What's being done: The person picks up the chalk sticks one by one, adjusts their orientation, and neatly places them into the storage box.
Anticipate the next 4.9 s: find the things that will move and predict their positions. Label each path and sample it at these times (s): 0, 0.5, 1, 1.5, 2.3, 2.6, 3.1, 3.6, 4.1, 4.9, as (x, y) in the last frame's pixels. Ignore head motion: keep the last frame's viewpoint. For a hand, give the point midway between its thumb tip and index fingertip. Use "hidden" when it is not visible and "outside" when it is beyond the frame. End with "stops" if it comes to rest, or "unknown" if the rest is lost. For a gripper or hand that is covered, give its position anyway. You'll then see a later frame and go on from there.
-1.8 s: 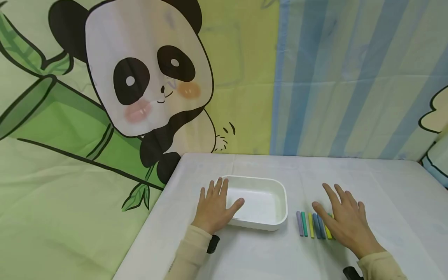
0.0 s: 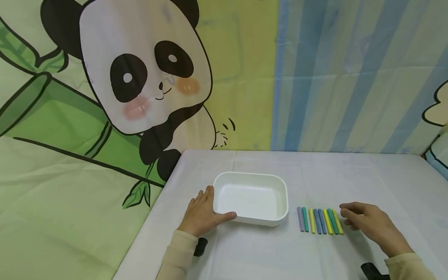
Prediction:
pale yellow chalk stick: (338, 222) (338, 222) (338, 222) (338, 222) (331, 213) (321, 210) (304, 204) (287, 194) (267, 184) (243, 184)
right hand: (339, 208) (337, 217) (336, 221) (337, 222) (330, 212) (320, 208) (302, 202) (286, 192) (267, 183) (242, 185)

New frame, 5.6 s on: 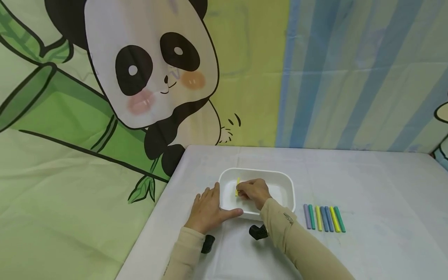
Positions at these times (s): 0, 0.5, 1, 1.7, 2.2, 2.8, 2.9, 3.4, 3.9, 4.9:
right hand: (237, 189) (236, 195) (236, 197) (235, 196) (235, 196) (238, 193) (240, 193) (252, 193) (282, 189) (328, 200)

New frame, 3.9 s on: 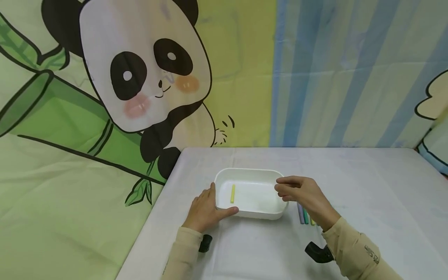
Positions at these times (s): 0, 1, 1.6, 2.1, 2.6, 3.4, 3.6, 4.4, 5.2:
green chalk stick: (331, 213) (331, 213) (331, 213) (331, 213) (331, 213) (331, 212) (331, 210) (319, 199) (284, 188)
right hand: (275, 186) (319, 195) (331, 206) (330, 209) (329, 210) (331, 207) (330, 204) (320, 195) (284, 184)

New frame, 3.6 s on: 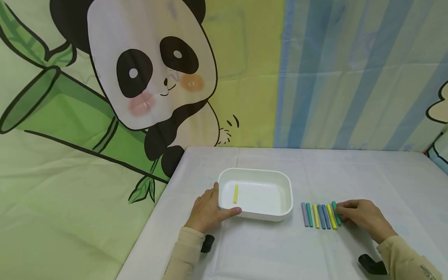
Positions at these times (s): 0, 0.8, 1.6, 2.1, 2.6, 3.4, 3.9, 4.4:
green chalk stick: (337, 213) (325, 202) (289, 190) (272, 185) (258, 187) (248, 191) (242, 193) (239, 193)
right hand: (336, 208) (326, 198) (288, 186) (271, 181) (257, 185) (248, 190) (242, 191) (239, 192)

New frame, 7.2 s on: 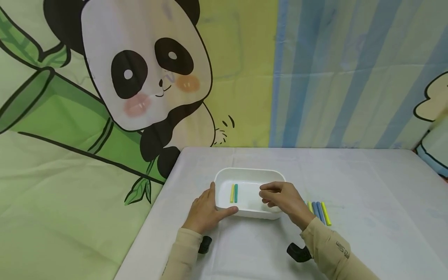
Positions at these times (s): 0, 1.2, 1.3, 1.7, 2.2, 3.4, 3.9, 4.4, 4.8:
bright yellow chalk stick: (326, 214) (326, 214) (326, 214) (326, 214) (326, 214) (326, 213) (327, 212) (322, 205) (312, 200)
right hand: (258, 192) (326, 199) (329, 202) (327, 207) (325, 208) (323, 209) (327, 206) (322, 200) (312, 196)

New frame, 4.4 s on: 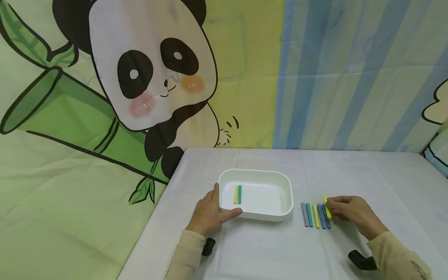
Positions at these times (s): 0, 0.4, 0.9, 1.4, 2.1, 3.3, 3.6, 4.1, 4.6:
bright yellow chalk stick: (328, 208) (317, 202) (300, 194) (281, 190) (264, 188) (246, 191) (244, 191) stops
right hand: (328, 203) (317, 198) (299, 190) (281, 187) (263, 186) (246, 189) (244, 191) stops

